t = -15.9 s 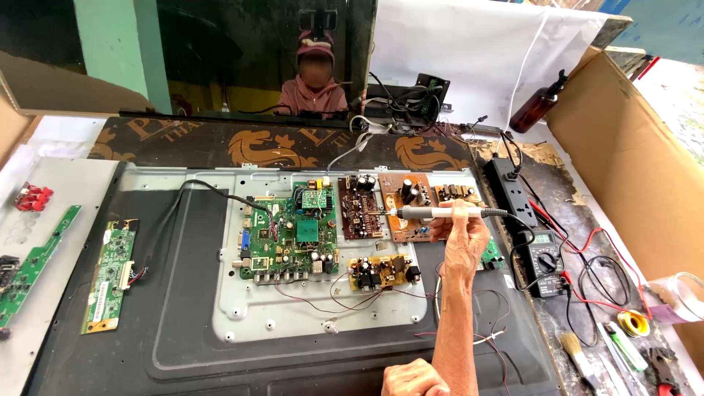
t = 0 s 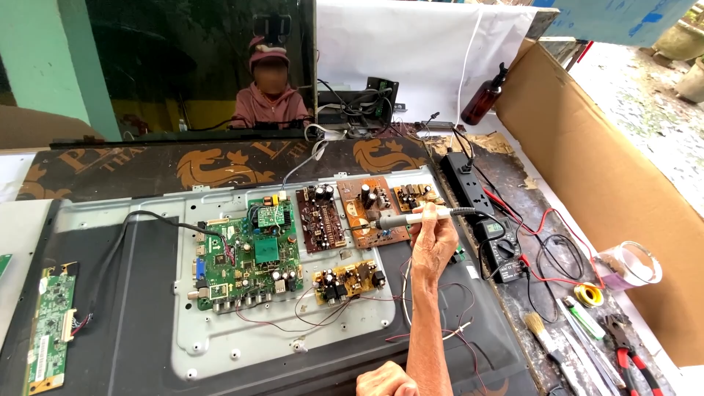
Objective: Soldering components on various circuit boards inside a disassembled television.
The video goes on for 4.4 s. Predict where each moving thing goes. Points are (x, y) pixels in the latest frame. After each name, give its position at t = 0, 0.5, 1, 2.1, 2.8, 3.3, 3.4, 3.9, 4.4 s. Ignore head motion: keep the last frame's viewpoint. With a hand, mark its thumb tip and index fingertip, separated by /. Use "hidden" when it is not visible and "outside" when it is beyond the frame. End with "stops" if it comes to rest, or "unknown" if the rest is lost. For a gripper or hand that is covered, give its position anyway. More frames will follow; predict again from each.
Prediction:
grey and white soldering iron: (407, 219) (406, 219) (410, 219) (425, 217) (439, 213) stops
right hand: (431, 206)/(413, 215) (431, 206)/(413, 214) (440, 208)/(421, 211) (458, 211)/(436, 212) (466, 214)/(448, 212) (471, 214)/(450, 211) (470, 215)/(451, 211) (469, 214)/(451, 211) (463, 213)/(445, 209)

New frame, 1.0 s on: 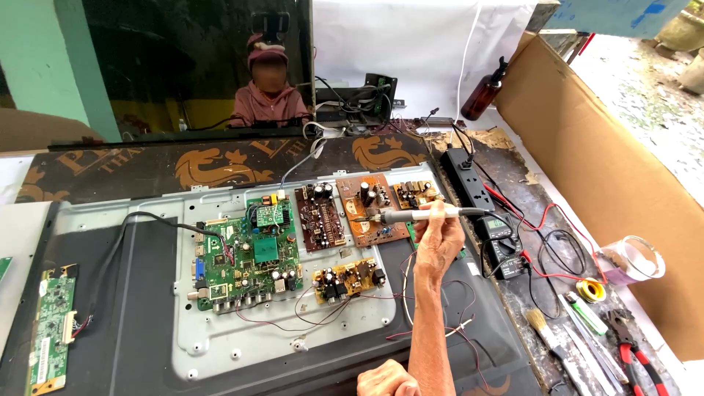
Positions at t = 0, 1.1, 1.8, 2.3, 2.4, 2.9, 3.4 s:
grey and white soldering iron: (411, 216) (427, 213) (440, 210) stops
right hand: (441, 204)/(422, 207) (460, 208)/(438, 209) (468, 210)/(450, 209) (472, 211)/(452, 208) (472, 211)/(453, 207) (471, 211)/(453, 207) (465, 209)/(447, 206)

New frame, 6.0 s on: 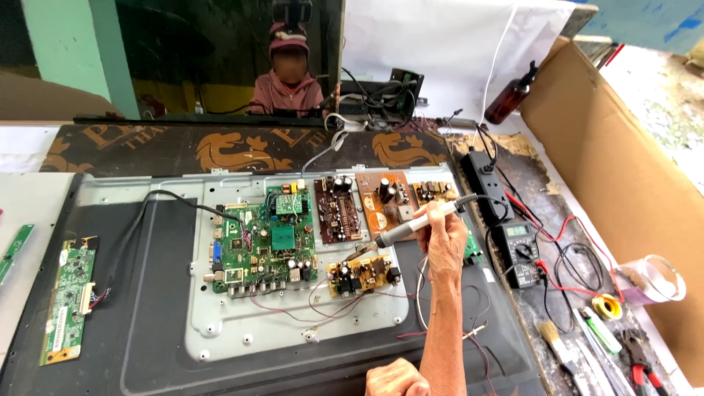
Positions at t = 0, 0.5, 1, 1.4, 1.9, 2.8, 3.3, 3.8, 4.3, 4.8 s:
grey and white soldering iron: (405, 229) (397, 230) (420, 233) (415, 233) (411, 232) (412, 231) (436, 224) (435, 222) (430, 225) (427, 231)
right hand: (433, 203)/(415, 215) (424, 205)/(407, 217) (452, 206)/(435, 222) (444, 203)/(426, 223) (437, 204)/(421, 221) (443, 203)/(425, 221) (480, 208)/(457, 220) (479, 207)/(455, 217) (472, 204)/(445, 219) (463, 207)/(442, 222)

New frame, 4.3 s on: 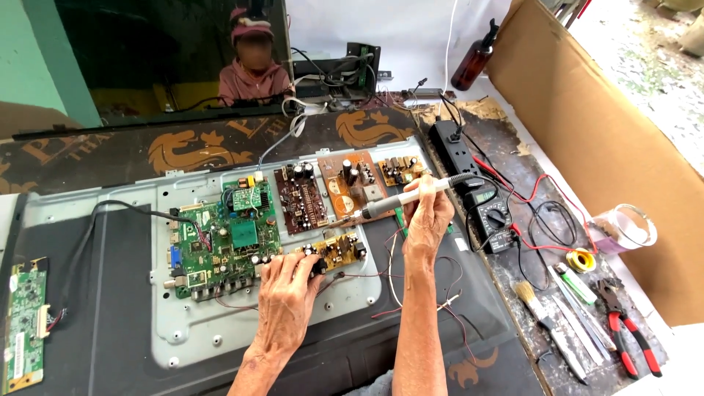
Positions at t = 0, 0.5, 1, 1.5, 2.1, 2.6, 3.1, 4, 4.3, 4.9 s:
grey and white soldering iron: (391, 202) (388, 209) (382, 207) (374, 208) (367, 209) (369, 210) (370, 208) (380, 200) stops
left hand: (321, 278)/(313, 256) (321, 278)/(313, 262) (316, 275)/(298, 252) (320, 278)/(304, 259) (320, 278)/(301, 254) (323, 280)/(292, 245) (319, 273)/(295, 240) (268, 253)/(264, 235) (247, 240)/(247, 226) (149, 234)/(153, 224)
right hand: (430, 177)/(405, 194) (421, 181)/(403, 198) (411, 179)/(394, 198) (400, 179)/(385, 199) (394, 178)/(378, 198) (398, 180)/(380, 198) (397, 179)/(382, 198) (412, 177)/(391, 189) stops

